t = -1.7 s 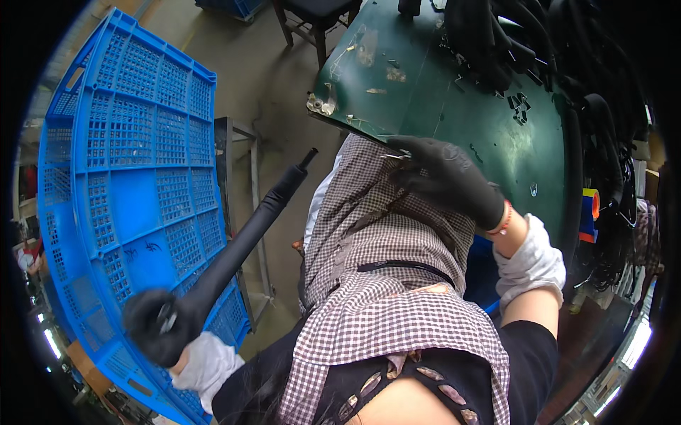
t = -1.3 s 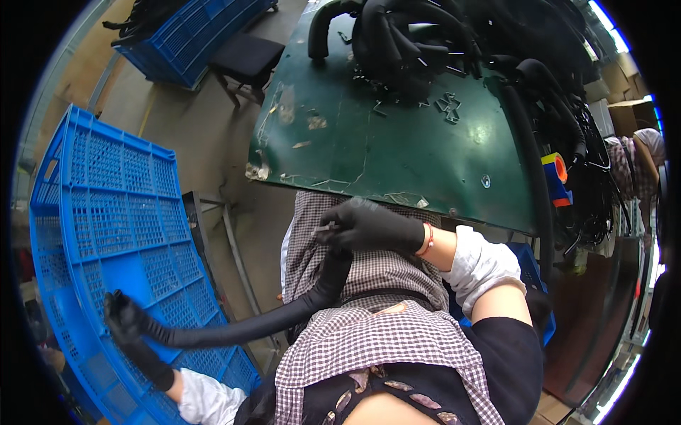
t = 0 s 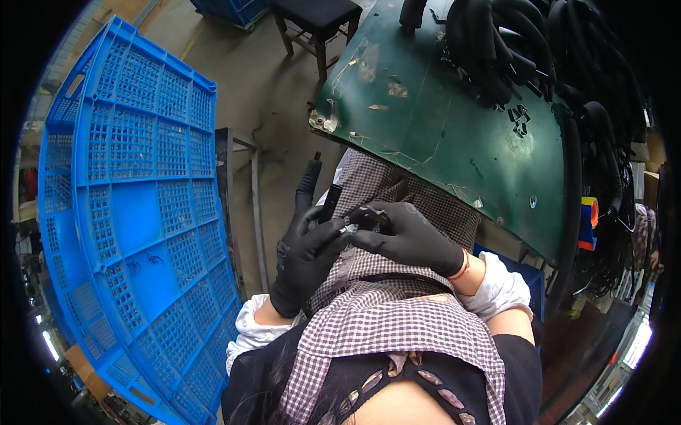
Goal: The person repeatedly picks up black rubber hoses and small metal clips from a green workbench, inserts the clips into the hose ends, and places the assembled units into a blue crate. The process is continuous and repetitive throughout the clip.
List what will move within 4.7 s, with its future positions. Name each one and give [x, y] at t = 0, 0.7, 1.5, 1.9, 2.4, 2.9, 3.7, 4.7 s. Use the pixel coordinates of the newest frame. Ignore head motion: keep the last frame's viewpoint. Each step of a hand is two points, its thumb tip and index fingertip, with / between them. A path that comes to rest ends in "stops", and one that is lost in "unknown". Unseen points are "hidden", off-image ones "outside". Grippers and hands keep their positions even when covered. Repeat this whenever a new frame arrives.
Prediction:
black foam-covered hose: [303, 202] [305, 217] [309, 218] [308, 215] [311, 213] [293, 212] [499, 301] [505, 374]
thin flat metal tool: [372, 216] [402, 198] [380, 225] [437, 208] [448, 202] [520, 186] [503, 381] hidden
small metal spring clip: [347, 228] [378, 212] [367, 234] hidden hidden hidden hidden hidden
left hand: [345, 243]/[342, 221] [366, 257]/[352, 218] [361, 265]/[359, 239] [367, 263]/[360, 234] [365, 262]/[367, 235] [255, 224]/[254, 209] [608, 292]/[624, 258] [494, 208]/[498, 199]
right hand: [356, 241]/[355, 229] [381, 232]/[374, 216] [375, 247]/[377, 241] [411, 230]/[404, 224] [412, 233]/[407, 228] [444, 200]/[448, 185] [501, 350]/[513, 350] [525, 388]/[528, 389]

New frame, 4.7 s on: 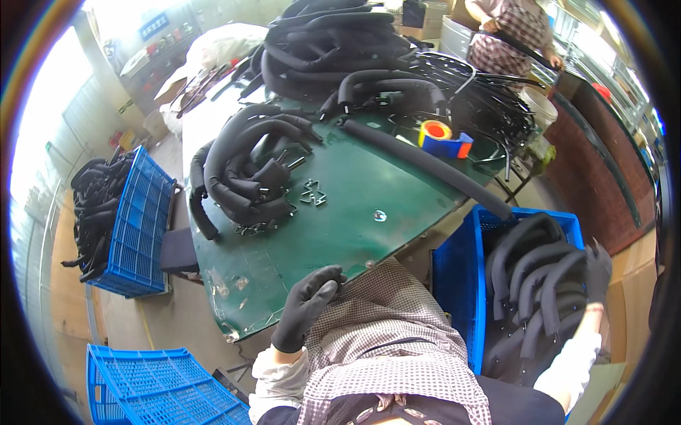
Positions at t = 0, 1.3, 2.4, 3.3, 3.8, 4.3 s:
black foam-covered hose: [221, 147] [230, 129] [204, 324] [235, 351] [253, 375] [252, 373]
thin flat metal tool: hidden [357, 183] [369, 212] [337, 277] [317, 346] [316, 361]
small metal spring clip: hidden hidden hidden [318, 296] [295, 364] [292, 358]
left hand: [326, 287]/[333, 272] [222, 157]/[212, 149] [223, 326]/[205, 318] [268, 351]/[239, 331] [304, 365]/[297, 355] [298, 367]/[303, 360]
right hand: [581, 253]/[585, 248] [356, 185]/[358, 181] [372, 214]/[366, 211] [334, 290]/[315, 284] [315, 362]/[293, 357] [316, 371]/[289, 354]

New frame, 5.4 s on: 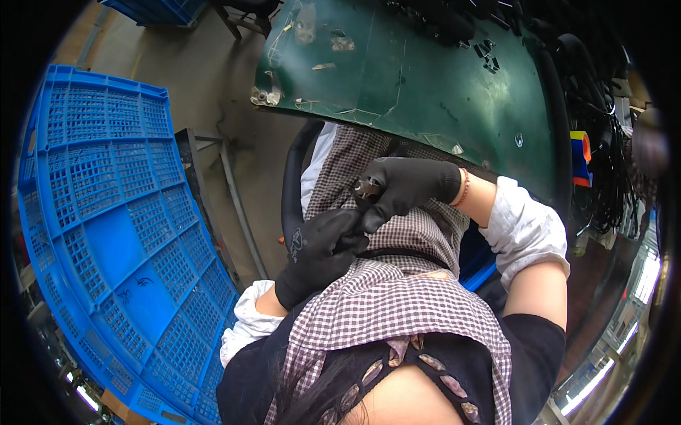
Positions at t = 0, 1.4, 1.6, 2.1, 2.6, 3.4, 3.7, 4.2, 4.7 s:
black foam-covered hose: [292, 189] [259, 221] [210, 276] [273, 228] [277, 160] [292, 173] [285, 187] [279, 181] [285, 189]
thin flat metal tool: [367, 188] [429, 149] [395, 144] [403, 193] [500, 75] [495, 71] [412, 199] [374, 207] [400, 184]
small metal spring clip: hidden hidden hidden hidden [489, 69] [490, 66] [399, 174] [358, 207] [377, 194]
left hand: [357, 240]/[357, 217] [241, 245]/[222, 215] [152, 367]/[112, 321] [194, 210]/[151, 184] [326, 203]/[312, 152] [338, 213]/[344, 185] [351, 223]/[351, 195] [360, 230]/[358, 207] [353, 244]/[365, 221]
right hand: [367, 233]/[375, 222] [421, 175]/[419, 150] [384, 172]/[375, 127] [371, 208]/[367, 191] [496, 83]/[496, 77] [485, 66]/[487, 72] [402, 186]/[412, 172] [354, 230]/[364, 215] [379, 213]/[385, 196]

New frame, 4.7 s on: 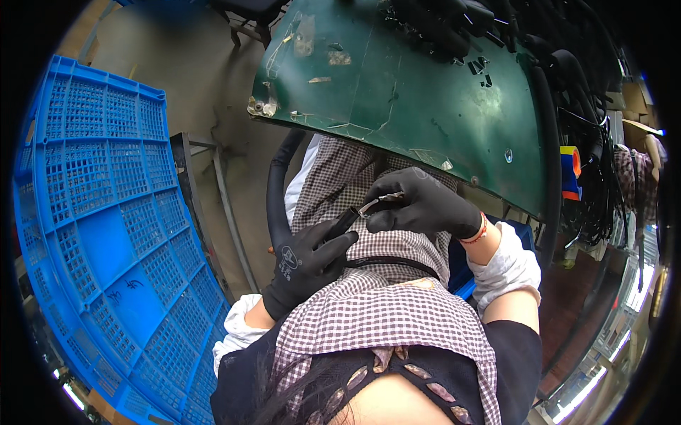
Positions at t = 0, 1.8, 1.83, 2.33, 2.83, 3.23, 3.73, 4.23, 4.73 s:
black foam-covered hose: [277, 200] [277, 204] [277, 205] [277, 205] [278, 208] [292, 190] [175, 244] [443, 245] [547, 341]
thin flat metal tool: [389, 198] [401, 218] [402, 219] [426, 203] [419, 201] [445, 182] [537, 123] [478, 215] hidden
left hand: [342, 255]/[354, 234] [348, 267]/[359, 254] [348, 268]/[359, 254] [345, 270]/[353, 254] [350, 274]/[358, 260] [343, 268]/[354, 251] [197, 256]/[194, 232] unknown
right hand: [368, 226]/[375, 210] [377, 240]/[368, 230] [375, 240]/[367, 230] [397, 225]/[395, 218] [388, 238]/[386, 235] [394, 230]/[389, 222] [469, 120]/[478, 117] [428, 243]/[442, 209] [556, 343]/[566, 339]

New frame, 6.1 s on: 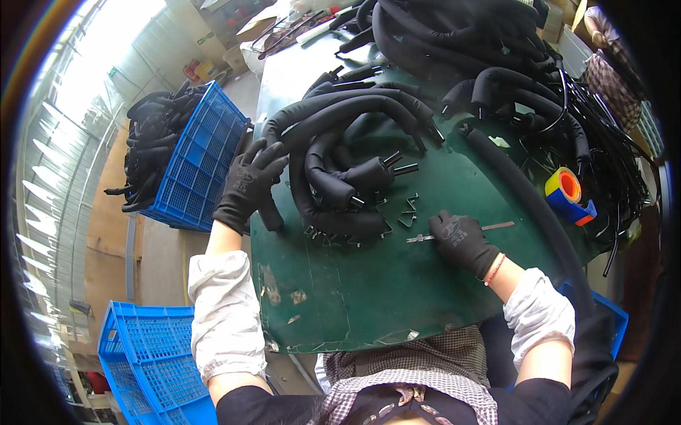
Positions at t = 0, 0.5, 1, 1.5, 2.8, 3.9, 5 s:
black foam-covered hose: [289, 115] [257, 143] [236, 403] outside [310, 418] [304, 404] [310, 405]
thin flat metal tool: [461, 232] [475, 233] [411, 297] [343, 388] [339, 387] [343, 401] [352, 386]
small metal spring clip: hidden hidden [390, 329] [329, 404] [345, 402] [337, 400] [351, 396]
left hand: [272, 177]/[284, 158] [159, 115]/[164, 98] [131, 408]/[135, 391] outside [363, 420]/[338, 396] [349, 409]/[341, 399] [359, 413]/[347, 400]
right hand: [439, 235]/[441, 228] [449, 232]/[453, 226] [393, 331]/[393, 328] [334, 407]/[333, 402] [346, 400]/[347, 395] [343, 409]/[335, 400] [353, 406]/[357, 396]

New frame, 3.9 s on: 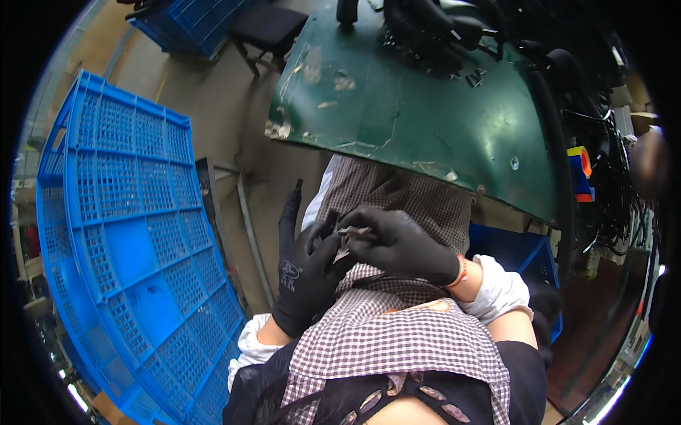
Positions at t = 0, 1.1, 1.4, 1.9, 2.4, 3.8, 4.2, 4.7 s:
black foam-covered hose: [287, 232] [289, 240] [290, 240] [291, 235] [291, 239] [299, 195] [299, 201] [288, 209]
thin flat metal tool: [358, 231] [366, 217] [356, 226] [414, 214] [419, 211] [401, 137] [452, 78] [361, 224]
small metal spring clip: [343, 232] [359, 233] hidden hidden hidden hidden hidden hidden
small metal spring clip: hidden hidden hidden hidden hidden hidden [457, 77] [345, 225]
left hand: [347, 253]/[344, 234] [351, 267]/[345, 241] [353, 272]/[347, 252] [350, 265]/[343, 243] [351, 271]/[353, 250] [329, 246]/[314, 201] [324, 237]/[301, 194] [346, 235]/[340, 215]
right hand: [353, 244]/[345, 228] [360, 246]/[362, 238] [356, 257]/[356, 257] [392, 232]/[385, 224] [390, 247]/[387, 242] [403, 140]/[403, 130] [460, 87]/[459, 81] [358, 223]/[360, 214]

